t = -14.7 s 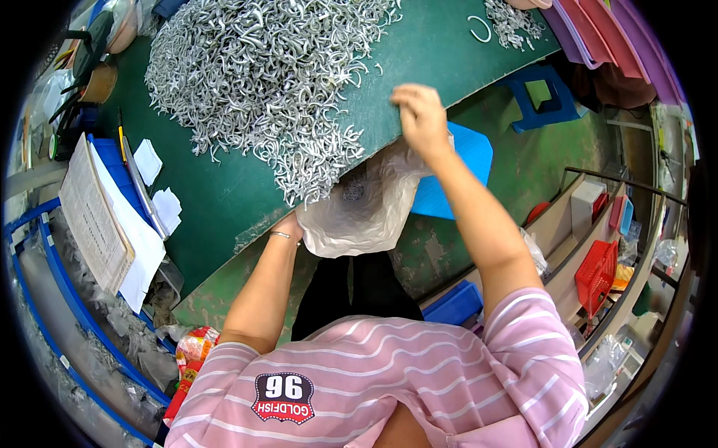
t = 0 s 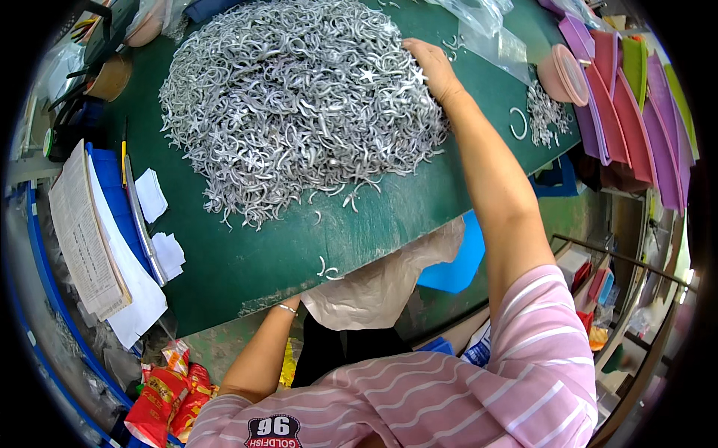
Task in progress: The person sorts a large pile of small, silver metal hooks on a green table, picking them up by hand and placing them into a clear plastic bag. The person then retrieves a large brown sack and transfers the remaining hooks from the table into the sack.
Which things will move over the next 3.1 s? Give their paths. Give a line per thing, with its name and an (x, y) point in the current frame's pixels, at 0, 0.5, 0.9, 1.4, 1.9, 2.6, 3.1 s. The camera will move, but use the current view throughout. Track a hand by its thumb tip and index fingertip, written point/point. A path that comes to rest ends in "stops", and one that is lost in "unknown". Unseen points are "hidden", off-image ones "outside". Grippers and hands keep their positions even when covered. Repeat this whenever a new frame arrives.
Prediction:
large brown sack: hidden hidden hidden (359, 286) (390, 252) (362, 280) (398, 259)
bunch of silver metal hooks: (387, 106) (366, 187) (340, 260) (359, 272) hidden hidden hidden
bunch of silver metal hooks: hidden hidden hidden (308, 226) (323, 215) (360, 181) hidden
right hand: (406, 45)/(397, 45) (400, 147)/(390, 145) (381, 258)/(374, 248) (427, 230)/(423, 223) (288, 298)/(271, 287) (374, 206)/(367, 179) (329, 308)/(317, 300)

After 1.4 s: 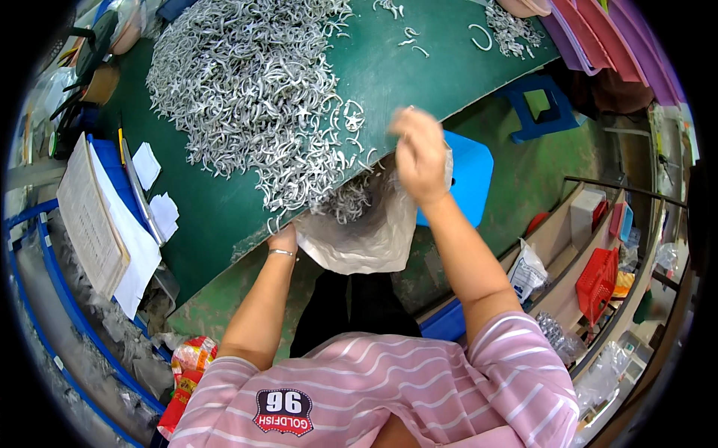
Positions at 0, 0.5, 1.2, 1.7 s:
large brown sack: (361, 233) (388, 195) (363, 226) (395, 197)
bunch of silver metal hooks: (301, 179) (313, 166) (344, 129) hidden
left hand: (282, 204)/(275, 195) (306, 209)/(298, 194) (291, 207)/(283, 199) (294, 205)/(283, 197)
right hand: (404, 142)/(397, 134) (277, 235)/(257, 224) (346, 128)/(333, 103) (318, 240)/(303, 230)

